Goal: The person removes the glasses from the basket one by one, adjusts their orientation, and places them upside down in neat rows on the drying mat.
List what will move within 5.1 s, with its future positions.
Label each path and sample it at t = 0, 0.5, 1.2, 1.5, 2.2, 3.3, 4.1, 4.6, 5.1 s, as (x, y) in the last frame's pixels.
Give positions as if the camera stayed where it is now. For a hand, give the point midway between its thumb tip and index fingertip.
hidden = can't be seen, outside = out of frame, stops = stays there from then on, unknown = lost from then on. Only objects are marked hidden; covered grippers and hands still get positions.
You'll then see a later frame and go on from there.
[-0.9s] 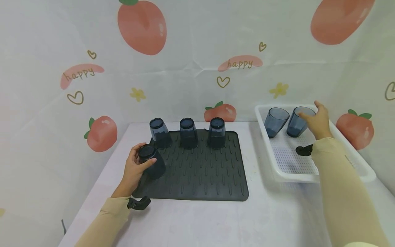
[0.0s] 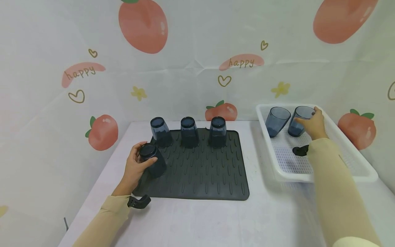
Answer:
blue translucent drinking glass: (300, 121) (300, 121) (299, 124) (299, 127) (298, 136) (295, 131) (290, 127) (285, 125) (273, 126)
left hand: (148, 151) (148, 151) (148, 151) (148, 151) (148, 151) (147, 151) (146, 151) (145, 150) (140, 143)
right hand: (307, 112) (307, 111) (305, 115) (303, 118) (299, 128) (297, 122) (292, 117) (288, 115) (279, 118)

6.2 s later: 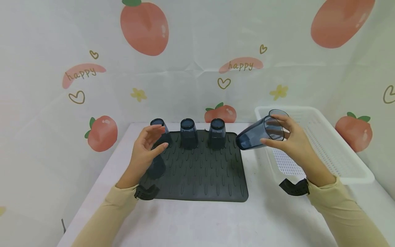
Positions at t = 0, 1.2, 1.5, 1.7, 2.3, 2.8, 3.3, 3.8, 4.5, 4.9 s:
blue translucent drinking glass: (259, 133) (249, 137) (247, 137) (245, 138) (238, 142) (232, 143) (230, 143) (229, 145) (223, 147) (222, 147)
left hand: (161, 136) (184, 141) (188, 140) (191, 141) (201, 142) (211, 147) (216, 147) (217, 149) (211, 148) (208, 145)
right hand: (266, 127) (257, 132) (256, 132) (255, 133) (247, 138) (243, 139) (242, 139) (240, 140) (237, 146) (234, 150)

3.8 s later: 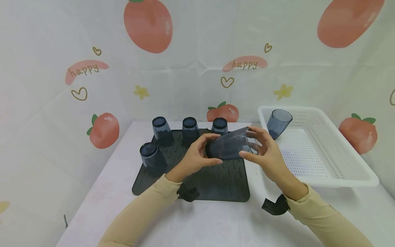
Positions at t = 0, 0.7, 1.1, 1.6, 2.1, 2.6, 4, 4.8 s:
blue translucent drinking glass: (231, 145) (226, 147) (225, 147) (222, 149) (208, 152) (198, 151) (190, 162) (188, 163)
left hand: (220, 148) (213, 147) (210, 145) (210, 140) (205, 139) (196, 139) (191, 152) (189, 153)
right hand: (243, 140) (239, 146) (237, 150) (230, 159) (232, 167) (233, 175) (233, 178) (233, 178)

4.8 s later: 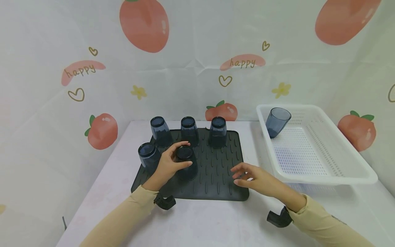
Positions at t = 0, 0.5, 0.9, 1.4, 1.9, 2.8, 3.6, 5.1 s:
right hand: (232, 178) (233, 178) (236, 171) (246, 150) (262, 123) (285, 89) (283, 98) (278, 110)

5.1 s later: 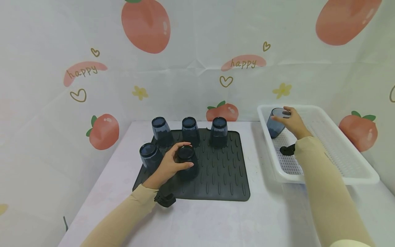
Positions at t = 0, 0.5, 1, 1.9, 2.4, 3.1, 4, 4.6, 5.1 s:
blue translucent drinking glass: (278, 123) (277, 123) (278, 124) (285, 134) (290, 134) (293, 131) (291, 125) (285, 122) (270, 123)
left hand: (189, 155) (189, 154) (189, 154) (189, 154) (189, 154) (189, 155) (186, 149) (184, 142) unknown
right hand: (279, 110) (278, 113) (279, 115) (284, 125) (292, 124) (297, 121) (295, 114) (291, 113) (280, 115)

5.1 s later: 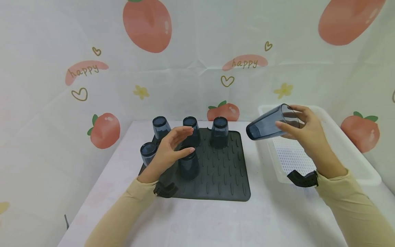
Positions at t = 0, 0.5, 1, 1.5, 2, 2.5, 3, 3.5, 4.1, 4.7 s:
blue translucent drinking glass: (271, 123) (260, 128) (251, 134) (246, 138) (240, 143) (237, 143) (232, 147) (231, 148) (229, 149) (220, 150)
right hand: (282, 115) (270, 122) (261, 129) (258, 133) (254, 139) (250, 139) (246, 145) (243, 151) (235, 160) (236, 172)

